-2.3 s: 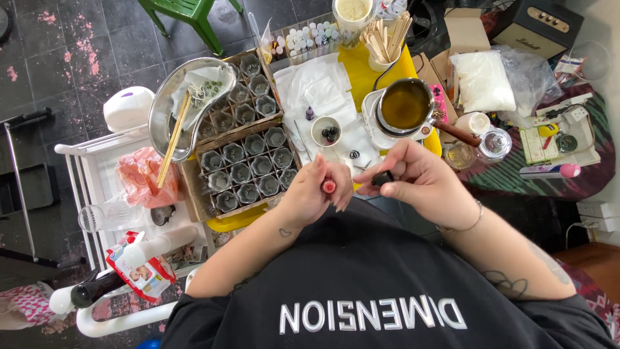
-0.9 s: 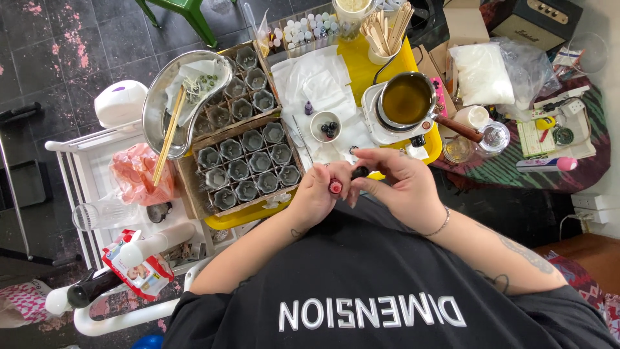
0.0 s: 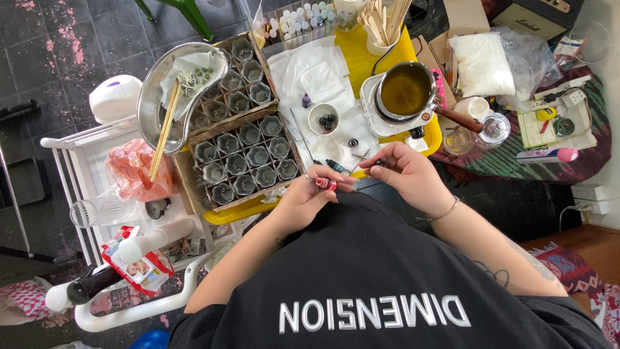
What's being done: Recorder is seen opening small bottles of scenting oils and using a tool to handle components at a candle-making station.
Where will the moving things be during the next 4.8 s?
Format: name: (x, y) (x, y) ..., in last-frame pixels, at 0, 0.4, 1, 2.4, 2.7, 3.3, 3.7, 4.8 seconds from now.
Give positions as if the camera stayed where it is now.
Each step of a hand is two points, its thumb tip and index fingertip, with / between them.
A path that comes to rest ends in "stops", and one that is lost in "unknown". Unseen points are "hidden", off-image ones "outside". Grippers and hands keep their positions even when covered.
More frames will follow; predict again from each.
small red dropper bottle: (325, 183) (322, 150) (334, 144) stops
black bottle cap: (379, 163) (381, 171) (382, 174) (372, 176) (373, 173) (376, 168) (375, 161) (328, 165)
left hand: (335, 190)/(339, 181) (328, 159)/(325, 152) (321, 160)/(312, 148) (365, 172)/(360, 196) (372, 169)/(366, 192) (376, 177)/(363, 183) (371, 169)/(366, 171) (337, 171)/(333, 164)
right hand: (376, 169)/(373, 161) (378, 179)/(375, 169) (387, 180)/(386, 173) (377, 188)/(375, 170) (380, 185)/(376, 167) (380, 179)/(379, 176) (376, 168)/(380, 171) (364, 143)/(374, 147)

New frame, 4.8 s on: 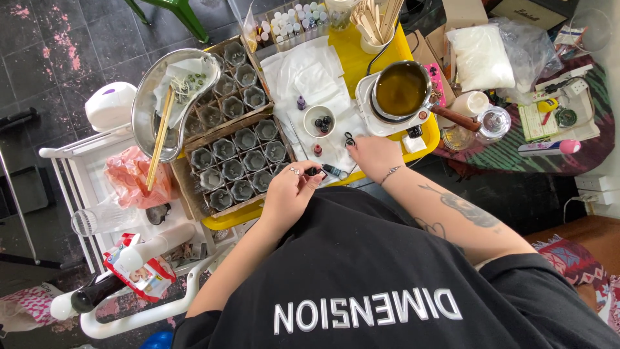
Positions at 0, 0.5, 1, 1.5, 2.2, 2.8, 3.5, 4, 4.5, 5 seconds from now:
small red dropper bottle: (317, 149) (317, 149) (317, 149) (317, 149) (323, 149) (320, 152) (324, 157) (331, 179) (328, 210) (314, 208)
black bottle cap: (312, 172) hidden hidden hidden (316, 153) (310, 159) (309, 165) (309, 172) hidden hidden
small steel scissors: (351, 172) (351, 172) (351, 172) (375, 153) (376, 155) (378, 154) (370, 159) hidden hidden (302, 271)
left hand: (321, 177)/(317, 170) (316, 172)/(320, 167) (308, 164)/(298, 152) (328, 157)/(312, 147) (325, 155)/(318, 152) (325, 158)/(318, 156) (330, 165)/(322, 156) (340, 192)/(330, 176) (330, 209)/(334, 198) (316, 185)/(312, 189)
right hand: (350, 148)/(361, 151) (365, 177)/(374, 180) (361, 162)/(371, 157) (370, 165)/(384, 164) (370, 165)/(375, 167) (379, 164)/(385, 164) (376, 167)/(374, 166) (392, 173)/(387, 171) (396, 209)/(391, 198) (371, 224)/(375, 214)

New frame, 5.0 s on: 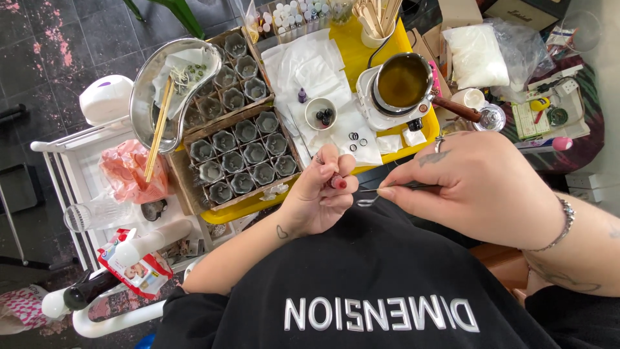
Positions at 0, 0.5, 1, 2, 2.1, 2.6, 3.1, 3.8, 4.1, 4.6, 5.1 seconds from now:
small red dropper bottle: (336, 182) (335, 179) (322, 170) (368, 142) (371, 143) (376, 151) (379, 150) (385, 150) (384, 149) (380, 149) (373, 157)
small steel scissors: (380, 191) (364, 184) (393, 174) (380, 168) (382, 168) (389, 170) (398, 166) (410, 159) (416, 156) (418, 165) (416, 168)
left hand: (331, 166)/(325, 171) (330, 164)/(316, 168) (319, 155)/(307, 162) (369, 135)/(360, 136) (372, 136)/(361, 140) (373, 142)/(364, 145) (375, 141)/(366, 145) (380, 140)/(371, 144) (381, 139)/(371, 143) (378, 138)/(368, 144) (371, 137)/(358, 146)
right hand: (391, 200)/(394, 190) (378, 194)/(385, 185) (402, 171)/(410, 166) (389, 166)/(387, 171) (390, 166)/(388, 171) (397, 171)/(394, 176) (408, 171)/(409, 169) (401, 182)/(402, 163) (393, 186)/(398, 163) (418, 176)/(419, 170) (441, 167)/(434, 161)

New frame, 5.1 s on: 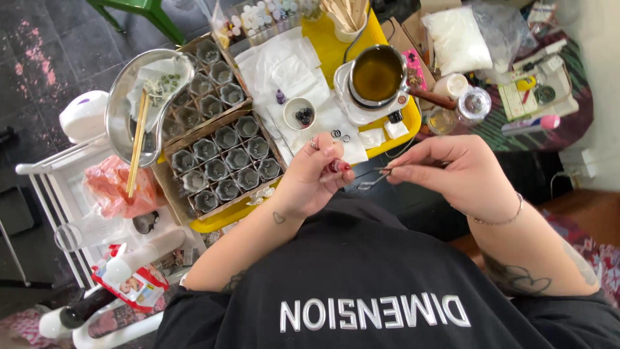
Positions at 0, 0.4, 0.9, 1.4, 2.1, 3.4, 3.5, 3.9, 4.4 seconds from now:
small red dropper bottle: (338, 167) (324, 186) (295, 187) (291, 192) (291, 190) (294, 187) (294, 188) (295, 183) (275, 170)
small steel scissors: (379, 174) (356, 184) (348, 153) (338, 158) (334, 176) (334, 183) (334, 182) (335, 185) (309, 152)
left hand: (333, 147)/(323, 158) (317, 163)/(305, 173) (280, 169)/(279, 177) (272, 175)/(274, 181) (278, 171)/(271, 178) (283, 170)/(267, 178) (281, 173)/(263, 182) (285, 165)/(272, 172) (263, 168)/(243, 182)
right hand: (404, 170)/(396, 165) (371, 192)/(362, 177) (368, 153)/(366, 131) (355, 147)/(356, 140) (336, 178)/(353, 159) (326, 187)/(347, 180) (325, 188)/(347, 182) (320, 184)/(340, 191) (309, 142)/(333, 148)

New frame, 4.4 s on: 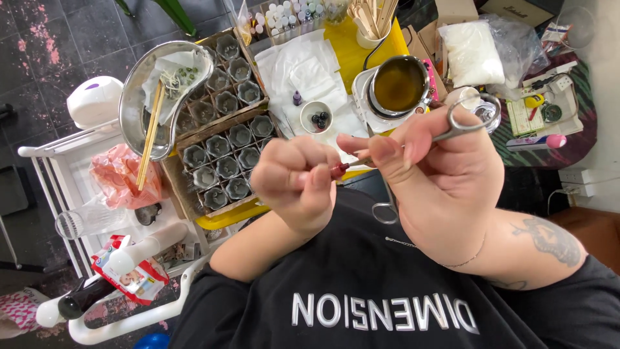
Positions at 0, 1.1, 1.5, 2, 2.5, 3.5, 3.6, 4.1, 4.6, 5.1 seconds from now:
small red dropper bottle: (335, 172) (336, 165) (325, 163) (300, 163) (294, 167) (293, 164) (294, 164) (308, 180) (319, 185) (327, 175)
small steel scissors: (383, 158) (394, 137) (394, 143) (396, 161) (385, 157) (375, 154) stops
left hand: (325, 168)/(300, 180) (333, 139)/(322, 150) (317, 140)/(305, 151) (291, 143)/(284, 156) (286, 148)/(279, 158) (285, 148)/(283, 156) (284, 148)/(284, 154) (300, 150)/(305, 171) (304, 146)/(314, 174) (317, 138)/(328, 163)
right hand: (385, 148)/(411, 158) (367, 163)/(380, 174) (404, 130)/(420, 128) (410, 153)/(408, 159) (395, 152)/(393, 158) (400, 157)/(413, 154) (403, 158)/(415, 155) (334, 154)/(332, 148) (338, 172)/(330, 159) (343, 169)/(340, 160)

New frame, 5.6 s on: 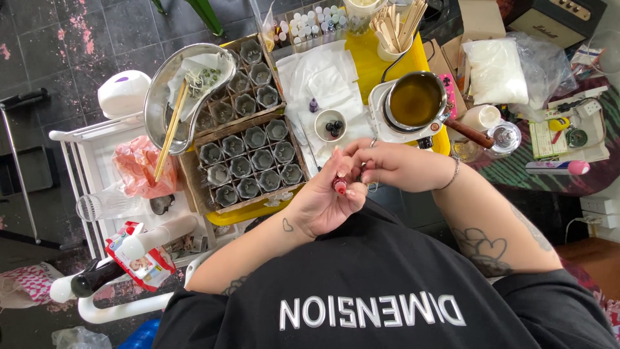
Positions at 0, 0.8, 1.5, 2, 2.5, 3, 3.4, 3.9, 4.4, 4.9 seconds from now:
small red dropper bottle: (340, 185) (337, 168) (334, 167) (332, 169) (329, 166) (328, 139) (328, 119) hidden hidden hidden
black bottle cap: (362, 168) (348, 164) (342, 166) (338, 168) (338, 165) hidden hidden hidden hidden hidden
small teal bottle with black cap: (340, 171) (340, 171) (340, 171) (340, 171) (340, 171) (340, 171) (340, 171) (340, 171) (330, 169) (310, 164)
left hand: (333, 148)/(341, 177) (323, 138)/(335, 161) (327, 140)/(326, 157) (325, 141)/(324, 157) (321, 140)/(320, 154) (314, 136)/(307, 159) (272, 137)/(284, 126) (256, 170)/(269, 165) (270, 171)/(274, 169) (290, 148)/(312, 164)
right hand: (366, 180)/(353, 177) (354, 166)/(350, 157) (364, 180)/(339, 173) (335, 189)/(351, 164) (336, 179)/(343, 159) (324, 169)/(330, 156) (328, 119)/(346, 117) (330, 127)/(342, 118) (329, 177)/(339, 171) (313, 176)/(308, 159)

